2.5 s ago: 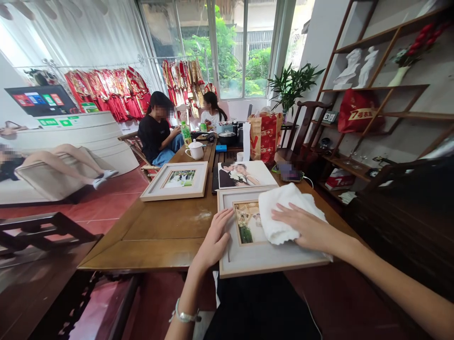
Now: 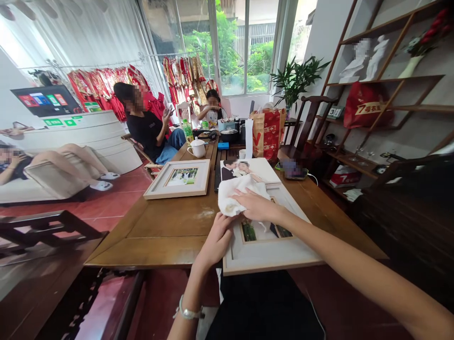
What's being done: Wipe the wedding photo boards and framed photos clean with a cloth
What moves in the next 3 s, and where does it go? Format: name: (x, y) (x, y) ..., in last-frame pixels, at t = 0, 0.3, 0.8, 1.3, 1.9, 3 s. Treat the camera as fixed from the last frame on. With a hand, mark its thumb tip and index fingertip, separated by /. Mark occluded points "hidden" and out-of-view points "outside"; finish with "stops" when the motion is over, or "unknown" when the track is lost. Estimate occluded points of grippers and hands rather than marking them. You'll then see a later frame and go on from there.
white cloth: (240, 194) (287, 191) (260, 235) (303, 222) (267, 223) (292, 243)
left hand: (230, 229)/(243, 215) (230, 228)/(243, 216) (231, 222)/(236, 207) (230, 228)/(239, 210) stops
right hand: (246, 211)/(227, 200) (288, 206)/(270, 193) (270, 260)/(235, 237) (326, 245)/(285, 231) (285, 250)/(247, 225) (319, 269)/(274, 244)

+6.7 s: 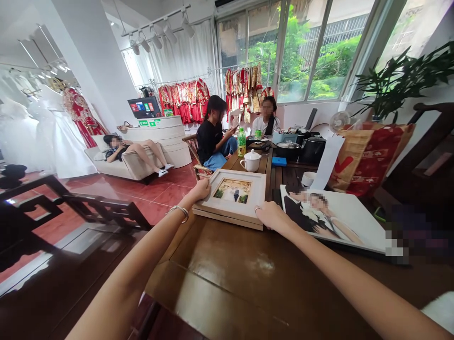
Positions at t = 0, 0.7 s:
right hand: (256, 207)/(260, 217) (329, 225)/(332, 229)

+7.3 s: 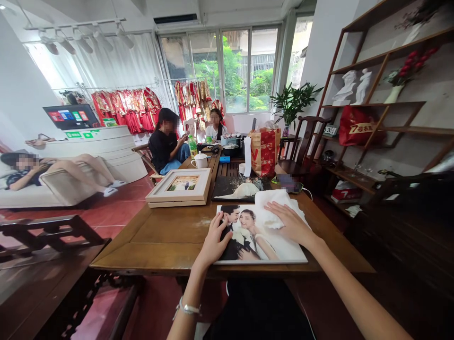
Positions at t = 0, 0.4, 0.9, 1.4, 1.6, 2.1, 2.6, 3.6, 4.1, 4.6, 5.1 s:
white cloth: (278, 210) (294, 246) (280, 222) (275, 212) (270, 210) (278, 225) (273, 256) (256, 212) (258, 210) (264, 253) (263, 219)
right hand: (276, 225)/(263, 208) (312, 274)/(277, 244) (285, 244)/(263, 222) (271, 228)/(260, 212) (265, 224)/(255, 210) (279, 248)/(259, 225) (291, 286)/(251, 254) (267, 226)/(245, 220) (258, 223)/(243, 213) (266, 285)/(237, 252) (258, 236)/(239, 216)

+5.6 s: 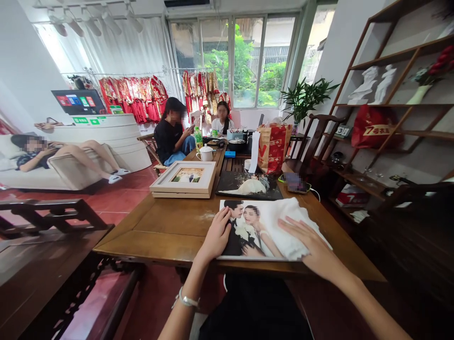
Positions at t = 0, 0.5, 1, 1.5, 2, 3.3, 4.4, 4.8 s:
white cloth: (294, 228) (277, 228) (289, 208) (279, 262) (271, 210) (301, 251) (272, 213) (268, 230)
right hand: (303, 252)/(277, 225) (287, 257)/(258, 227) (285, 221)/(270, 203) (298, 287)/(263, 262) (273, 230)/(253, 211) (326, 287)/(283, 251) (272, 232)/(255, 212) (273, 259)/(244, 229)

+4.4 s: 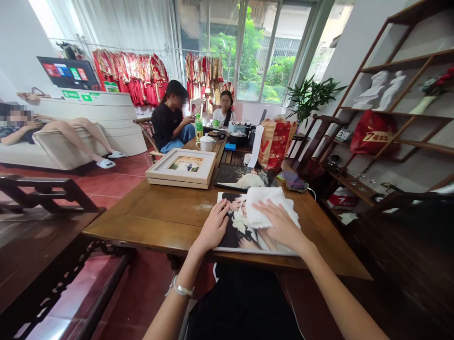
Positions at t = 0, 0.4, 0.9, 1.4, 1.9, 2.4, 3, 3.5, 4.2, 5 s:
white cloth: (270, 208) (266, 224) (262, 207) (251, 240) (262, 202) (243, 190) (257, 221) (286, 211) (292, 224) (288, 226)
left hand: (226, 216)/(233, 204) (226, 216)/(233, 204) (227, 216)/(233, 204) (226, 211)/(231, 204) (230, 218)/(233, 205) (230, 218)/(233, 205) (229, 215)/(236, 204) (229, 216)/(234, 203) (234, 222)/(236, 205) (232, 219)/(237, 205)
right hand: (269, 226)/(253, 206) (269, 252)/(242, 221) (257, 222)/(241, 202) (237, 268)/(222, 231) (259, 217)/(244, 204) (242, 199)/(232, 198) (258, 251)/(234, 223) (281, 224)/(268, 207) (293, 247)/(268, 220) (291, 255)/(263, 225)

